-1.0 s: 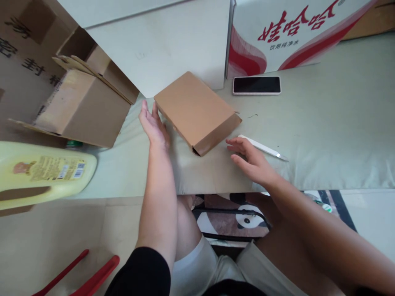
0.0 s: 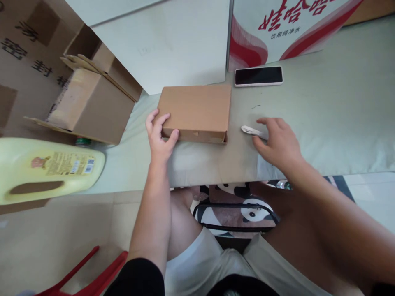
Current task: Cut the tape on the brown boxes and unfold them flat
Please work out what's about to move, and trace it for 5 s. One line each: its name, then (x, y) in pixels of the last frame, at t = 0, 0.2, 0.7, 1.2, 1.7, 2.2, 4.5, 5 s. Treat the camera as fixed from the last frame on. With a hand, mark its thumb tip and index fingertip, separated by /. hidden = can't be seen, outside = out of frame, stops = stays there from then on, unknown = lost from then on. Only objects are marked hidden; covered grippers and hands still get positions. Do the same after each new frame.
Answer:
shallow brown cardboard box: (194, 113) (198, 106) (204, 99) (206, 95) (202, 98) (202, 97) (220, 100) (220, 101)
white utility knife: (256, 132) (261, 135) (252, 124) (275, 132) (254, 136) (264, 133) (288, 131) (288, 131)
left hand: (178, 131)/(169, 116) (185, 127)/(173, 113) (193, 120)/(179, 110) (195, 119)/(180, 108) (192, 121)/(178, 111) (191, 120)/(177, 111) (189, 130)/(189, 133) unknown
right hand: (253, 138)/(253, 124) (263, 141)/(265, 137) (251, 139)/(249, 133) (246, 130)/(248, 133) (239, 135)/(234, 130) (247, 132)/(243, 125) (245, 139)/(243, 123) (242, 142)/(245, 126)

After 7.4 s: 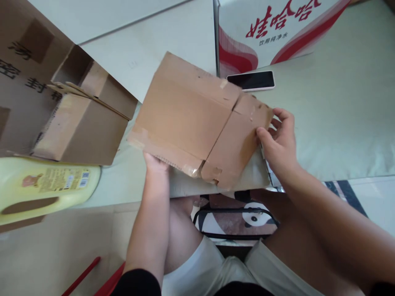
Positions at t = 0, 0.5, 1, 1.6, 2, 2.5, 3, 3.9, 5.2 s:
shallow brown cardboard box: (199, 121) (205, 123) (213, 123) (216, 127) (216, 127) (216, 128) stops
left hand: (144, 130)/(158, 124) (144, 125)/(161, 117) (154, 126)/(163, 122) (157, 125)/(167, 123) (156, 126)/(166, 123) (157, 128)/(166, 124) stops
right hand: (256, 131)/(268, 112) (254, 128)/(256, 131) (255, 127)/(256, 132) (256, 129)/(253, 128) stops

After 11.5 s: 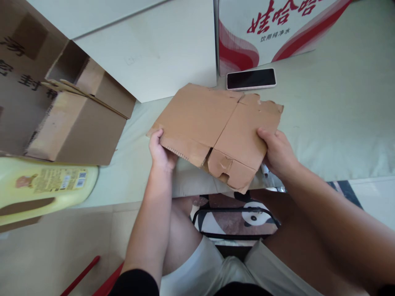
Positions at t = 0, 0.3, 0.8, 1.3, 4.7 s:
shallow brown cardboard box: (215, 133) (215, 133) (215, 133) (219, 129) (198, 142)
deep brown cardboard box with notched flaps: (77, 128) (77, 128) (77, 128) (77, 128) (50, 145)
left hand: (161, 128)/(168, 125) (162, 128)/(168, 125) (163, 128)/(168, 126) (166, 129)/(169, 124) (26, 160)/(22, 170)
right hand: (255, 128)/(253, 129) (255, 129)/(252, 129) (255, 128)/(252, 128) (256, 128)/(253, 128) (214, 146)/(221, 161)

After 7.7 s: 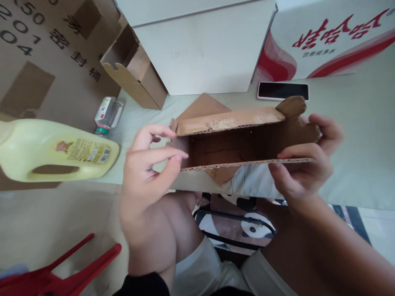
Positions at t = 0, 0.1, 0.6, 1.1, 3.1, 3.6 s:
white utility knife: hidden hidden hidden hidden (312, 128) (315, 141)
deep brown cardboard box with notched flaps: (238, 141) (235, 141) (227, 147) (218, 139) hidden hidden
left hand: (179, 155)/(190, 159) (176, 153)/(189, 156) (175, 140)/(181, 125) (163, 129)/(166, 121) unknown
right hand: (267, 161)/(274, 158) (269, 164)/(272, 162) (271, 175)/(270, 173) (256, 164)/(258, 149) (343, 121)/(324, 128) (328, 133)/(302, 129)

